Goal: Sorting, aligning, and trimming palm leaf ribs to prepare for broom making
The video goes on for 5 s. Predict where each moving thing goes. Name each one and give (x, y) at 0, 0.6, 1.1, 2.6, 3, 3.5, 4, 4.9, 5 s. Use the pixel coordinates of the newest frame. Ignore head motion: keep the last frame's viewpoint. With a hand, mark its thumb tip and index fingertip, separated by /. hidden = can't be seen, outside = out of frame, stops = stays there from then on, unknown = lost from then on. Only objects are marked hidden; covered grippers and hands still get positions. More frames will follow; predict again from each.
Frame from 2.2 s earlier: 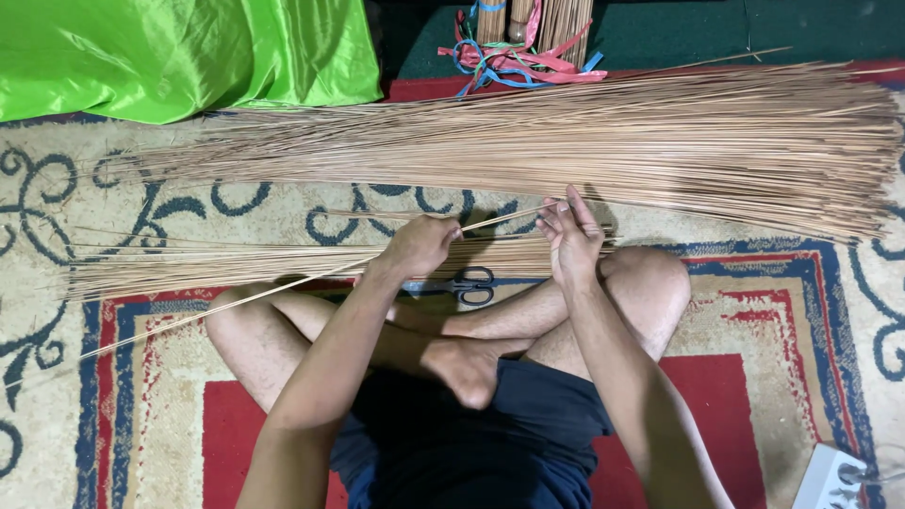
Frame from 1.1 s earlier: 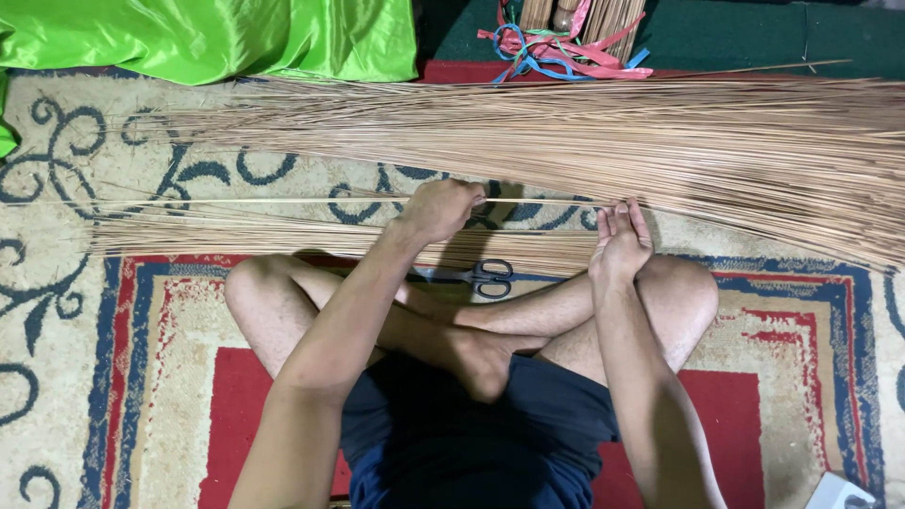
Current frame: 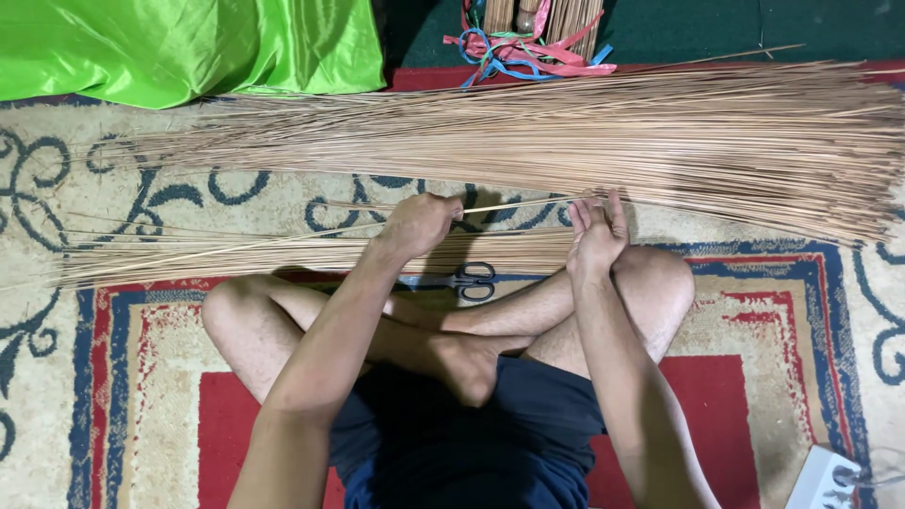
single thin palm leaf rib: (304, 243) (308, 244) (309, 242) (331, 231) (366, 223) (415, 216) (458, 225) (540, 230) (551, 231)
left hand: (448, 216)/(456, 219) (451, 220)/(452, 226) (452, 217)/(449, 224) (474, 227)/(475, 238) (436, 232)/(452, 222) (438, 227)/(449, 222) (448, 240)/(444, 234) (422, 243)/(426, 240) (443, 247)/(445, 243)
right hand: (596, 203)/(615, 191) (588, 200)/(605, 190) (589, 201)/(603, 191) (503, 231)/(502, 229) (543, 229)/(543, 228) (544, 228)/(537, 223) (524, 234)/(518, 233) (538, 239)/(531, 232) (518, 245)/(511, 235)

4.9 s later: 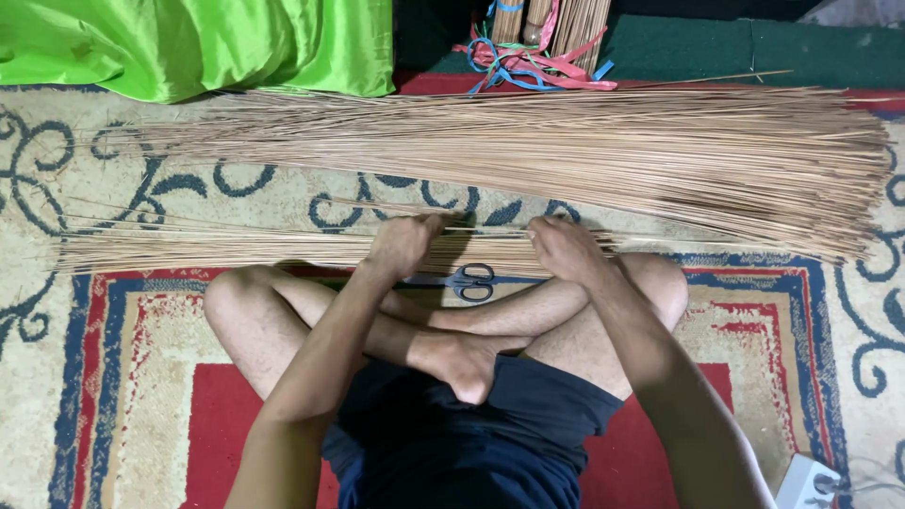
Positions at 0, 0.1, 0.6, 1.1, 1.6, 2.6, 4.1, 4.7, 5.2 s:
black-handled scissors: (462, 280) (462, 280) (462, 280) (462, 280) (462, 280) (462, 280) (492, 255) (483, 236) (477, 232)
single thin palm leaf rib: (537, 233) (548, 235) (633, 253) (651, 261) (674, 269) (680, 281) (686, 284) (680, 273) (673, 270)
left hand: (422, 242)/(425, 238) (442, 247)/(445, 243) (427, 251)/(434, 243) (411, 245)/(418, 237) (426, 234)/(427, 225) (407, 206)/(410, 190) (415, 227)/(421, 214) (428, 240)/(424, 232) (431, 243)/(430, 232)
right hand: (535, 242)/(529, 236) (516, 247)/(509, 238) (541, 252)/(534, 245) (502, 242)/(498, 239) (457, 232)/(456, 237) (471, 230)/(468, 241) (505, 276)/(504, 261) (488, 256)/(516, 256) (484, 249)/(507, 246)

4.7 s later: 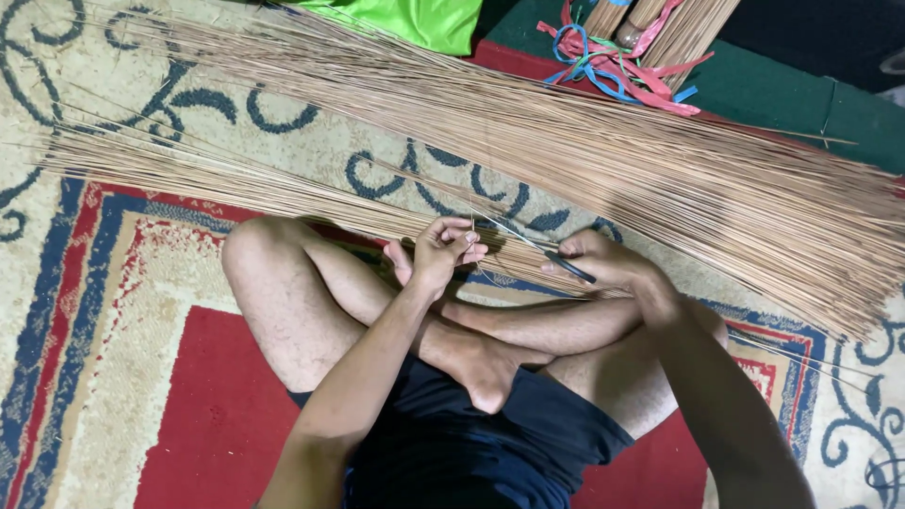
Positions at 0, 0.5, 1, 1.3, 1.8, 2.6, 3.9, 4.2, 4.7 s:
black-handled scissors: (543, 250) (537, 244) (533, 245) (531, 244) (529, 244) (525, 242) (499, 284) stops
single thin palm leaf rib: (733, 336) (730, 334) (727, 331) (727, 330) (727, 329) (725, 326) (658, 296) (669, 301) (618, 272)
left hand: (471, 234)/(469, 223) (476, 237)/(476, 226) (477, 239)/(480, 228) (477, 239)/(479, 228) (478, 239)/(480, 228) (473, 236)/(475, 226) (361, 175)/(359, 169) (448, 212)/(433, 197) (425, 222)/(434, 215)
right hand: (542, 272)/(568, 278) (538, 262)/(561, 264) (537, 263)/(558, 264) (535, 261)/(557, 263) (532, 260)/(556, 262) (528, 257)/(550, 258) (552, 262)/(547, 271) (530, 253)/(526, 252) (560, 262)/(555, 255)

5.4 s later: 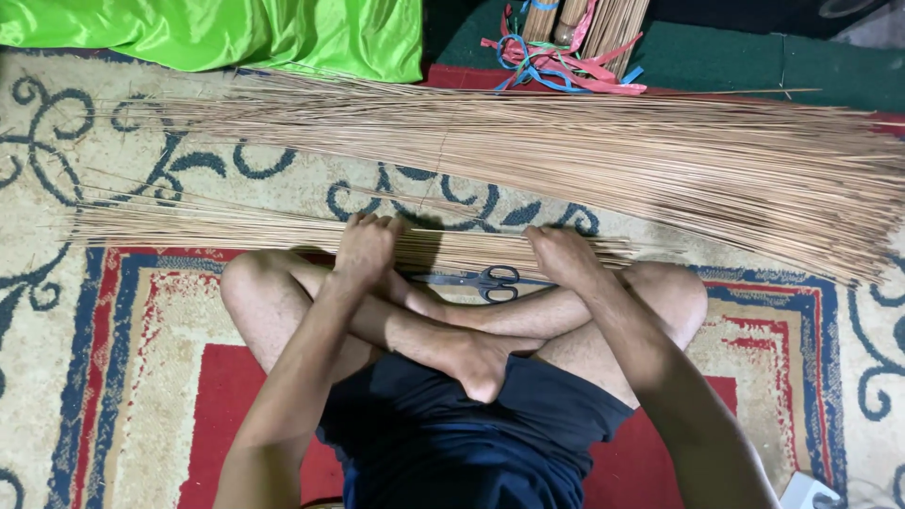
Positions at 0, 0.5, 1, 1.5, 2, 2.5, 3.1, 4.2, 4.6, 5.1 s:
single thin palm leaf rib: (474, 233) (382, 232) hidden hidden hidden hidden hidden hidden hidden hidden
left hand: (391, 239)/(398, 233) (440, 246)/(449, 239) (431, 249)/(436, 244) (435, 248)/(443, 247) (404, 210)/(405, 205) (395, 204)/(400, 203) (462, 209)/(461, 208) (434, 242)/(436, 229) (435, 224)/(434, 217) (445, 193)/(440, 191)
right hand: (534, 250)/(527, 240) (514, 249)/(508, 241) (536, 251)/(536, 245) (544, 256)/(542, 249) (545, 258)/(539, 250) (545, 260)/(538, 252) (543, 259)/(536, 253) (543, 241)/(545, 238) (547, 235)/(552, 230) (523, 204)/(527, 193)

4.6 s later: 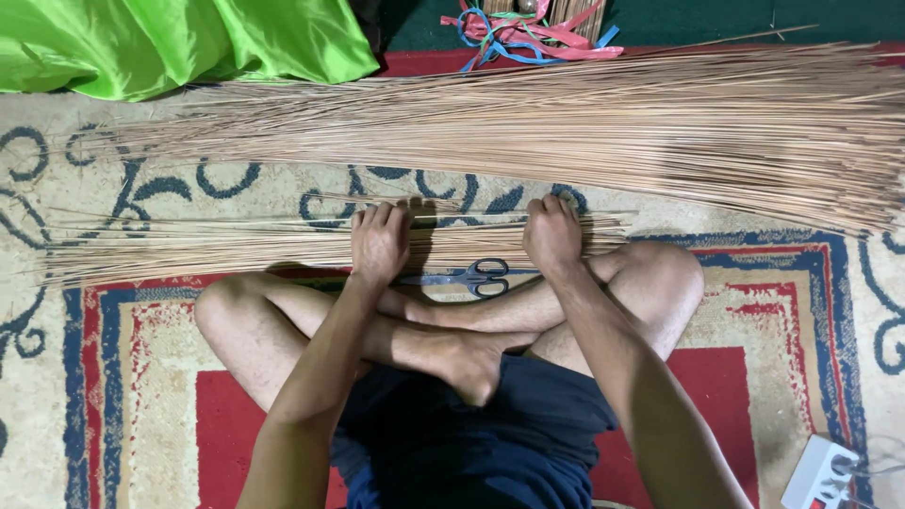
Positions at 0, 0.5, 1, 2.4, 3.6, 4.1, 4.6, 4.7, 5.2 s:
single thin palm leaf rib: hidden (348, 179) (349, 178) (347, 210) (330, 221) (323, 225) (315, 226) (310, 226) (309, 231)
left hand: (408, 224)/(406, 218) (418, 189)/(413, 187) (421, 185)/(417, 182) (417, 220)/(419, 211) (416, 222)/(420, 222) (413, 224)/(421, 222) (409, 225)/(413, 221) stops
right hand: (529, 221)/(533, 215) (502, 190)/(505, 178) (483, 169)/(484, 164) (498, 208)/(494, 203) (497, 219)/(495, 216) (495, 217)/(491, 212) (492, 222)/(494, 214) (504, 209)/(510, 198) (630, 165)/(590, 165)

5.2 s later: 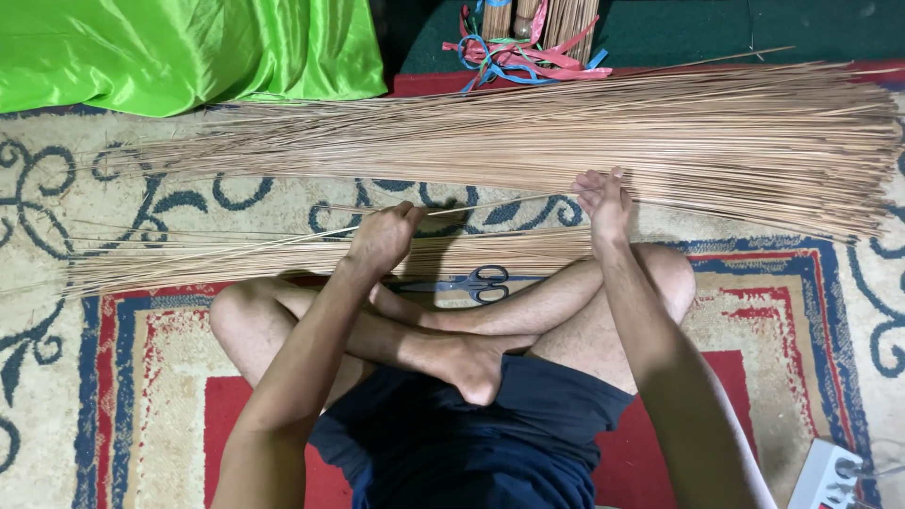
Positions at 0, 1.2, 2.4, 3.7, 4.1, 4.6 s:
single thin palm leaf rib: (322, 235) (296, 231) (285, 252) (354, 231) (388, 229) (444, 225)
left hand: (411, 225)/(418, 223) (437, 221)/(448, 219) (457, 240)/(465, 244) (437, 241)/(439, 243) (450, 244)/(452, 236) (448, 240)/(452, 240)
right hand: (624, 171)/(587, 172) (601, 195)/(554, 176) (487, 242)/(489, 234) (525, 224)/(522, 219) (522, 229)/(519, 226) (509, 234)/(508, 230)

